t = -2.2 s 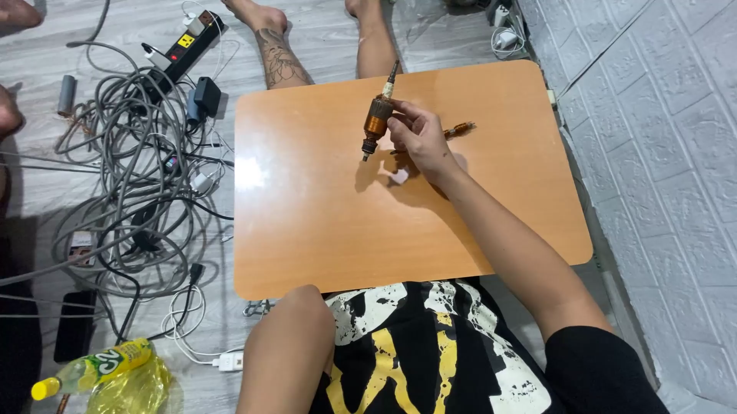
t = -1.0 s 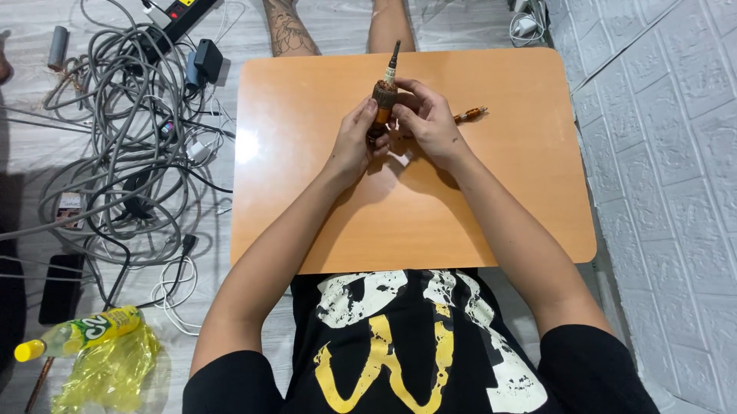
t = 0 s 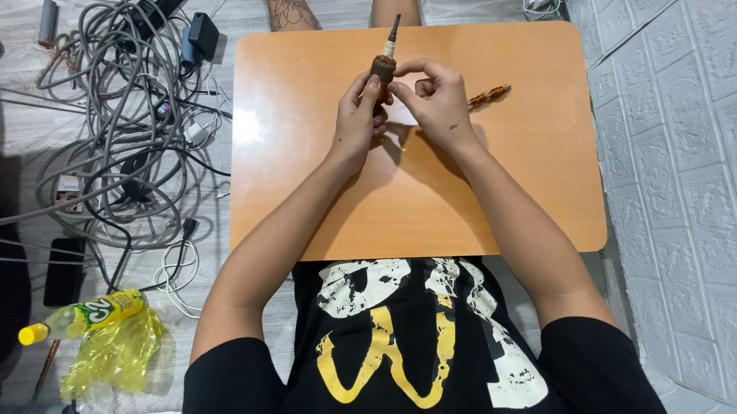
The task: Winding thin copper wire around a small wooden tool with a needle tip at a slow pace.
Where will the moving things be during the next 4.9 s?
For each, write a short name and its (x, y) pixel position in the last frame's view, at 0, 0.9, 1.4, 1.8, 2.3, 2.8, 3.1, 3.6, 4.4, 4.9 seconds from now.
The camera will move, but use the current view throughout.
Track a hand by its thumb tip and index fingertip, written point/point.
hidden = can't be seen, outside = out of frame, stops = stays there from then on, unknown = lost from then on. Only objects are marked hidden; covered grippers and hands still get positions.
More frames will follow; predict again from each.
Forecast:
left hand: (376, 81)/(389, 77) (377, 87)/(389, 82) (368, 82)/(381, 80) (367, 80)/(381, 86) (368, 83)/(375, 83) (364, 81)/(380, 94) (373, 94)/(379, 83) (368, 94)/(382, 92) (369, 82)/(380, 79) (369, 82)/(383, 82)
right hand: (395, 89)/(396, 79) (398, 92)/(391, 86) (395, 91)/(396, 89) (394, 96)/(393, 94) (396, 96)/(396, 95) (396, 97)/(396, 97) (394, 99)/(395, 98) (391, 99)/(393, 98) (390, 97)/(390, 98) (394, 98)/(399, 100)

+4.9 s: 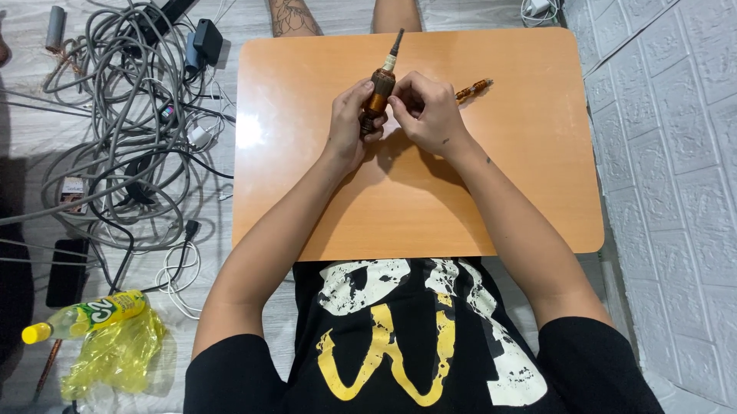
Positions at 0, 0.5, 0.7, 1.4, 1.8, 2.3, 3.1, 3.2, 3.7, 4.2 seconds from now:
copper-wound tool with needle tip: (381, 89) (382, 86) (382, 85) (350, 72) (349, 68) (254, 28) (204, 43) (224, 45) (347, 46) (365, 70)
thin rod spool of copper wire: (462, 95) (462, 95) (462, 95) (400, 109) (384, 107) (437, 92) (512, 80) (500, 85) (513, 96) (513, 96)
left hand: (370, 86)/(383, 86) (379, 91)/(386, 87) (384, 97)/(388, 85) (358, 81)/(358, 69) (353, 78)/(357, 72) (257, 36)/(262, 37) (204, 49)/(213, 32) (228, 52)/(236, 29) (353, 57)/(358, 30) (361, 80)/(376, 68)
right hand: (394, 101)/(398, 103) (393, 103)/(399, 106) (394, 103)/(400, 107) (397, 120)/(396, 96) (389, 110)/(388, 102) (436, 99)/(429, 90) (519, 87)/(519, 85) (508, 87)/(510, 84) (390, 97)/(386, 73) (381, 90)/(381, 92)

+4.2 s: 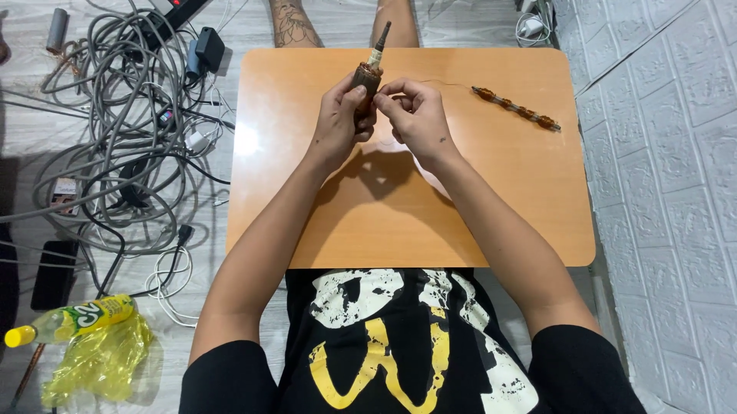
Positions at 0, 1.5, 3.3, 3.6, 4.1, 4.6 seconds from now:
copper-wound tool with needle tip: (366, 80) (366, 88) (347, 99) (319, 92) (314, 79) (316, 78)
left hand: (362, 90)/(377, 79) (358, 93)/(369, 87) (356, 110)/(352, 88) (324, 100)/(325, 88) (317, 83)/(325, 79) (320, 83)/(327, 86)

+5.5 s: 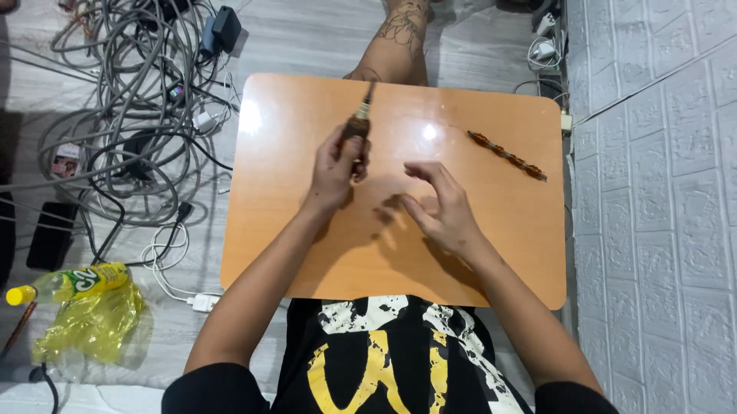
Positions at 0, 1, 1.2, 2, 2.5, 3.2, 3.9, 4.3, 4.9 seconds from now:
copper-wound tool with needle tip: (356, 130) (380, 139) (382, 138) (391, 141) (391, 137) (389, 131) (385, 130) (387, 130) (388, 125)
left hand: (356, 136)/(363, 133) (374, 136)/(384, 138) (376, 135)/(385, 136) (379, 131)/(395, 132) (387, 141)/(396, 133) (389, 139)/(394, 128) (396, 145)/(392, 134) (384, 129)/(389, 129) (380, 121)/(392, 124)
right hand: (403, 201)/(407, 166) (402, 158)/(400, 153) (404, 158)/(403, 152) (406, 156)/(404, 152) (407, 155)/(403, 152) (409, 148)/(406, 148) stops

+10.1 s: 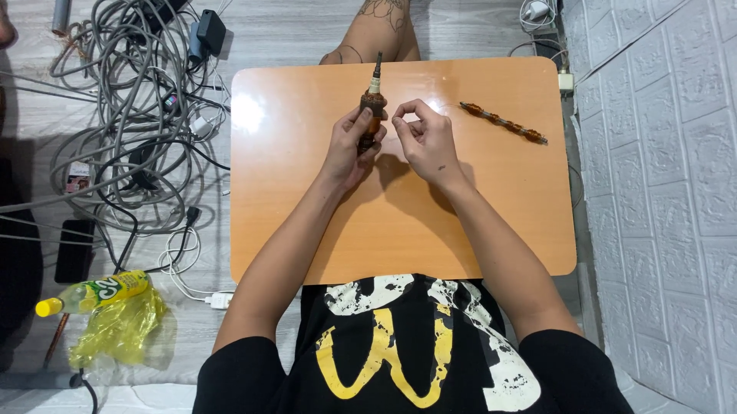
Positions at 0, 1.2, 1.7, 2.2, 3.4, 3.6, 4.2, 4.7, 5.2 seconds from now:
left hand: (367, 107)/(381, 105) (356, 112)/(375, 101) (347, 108)/(369, 107) (347, 101)/(364, 101) (358, 113)/(370, 107) (360, 109)/(372, 104) (349, 100)/(366, 107) (342, 95)/(369, 104) (347, 96)/(371, 97)

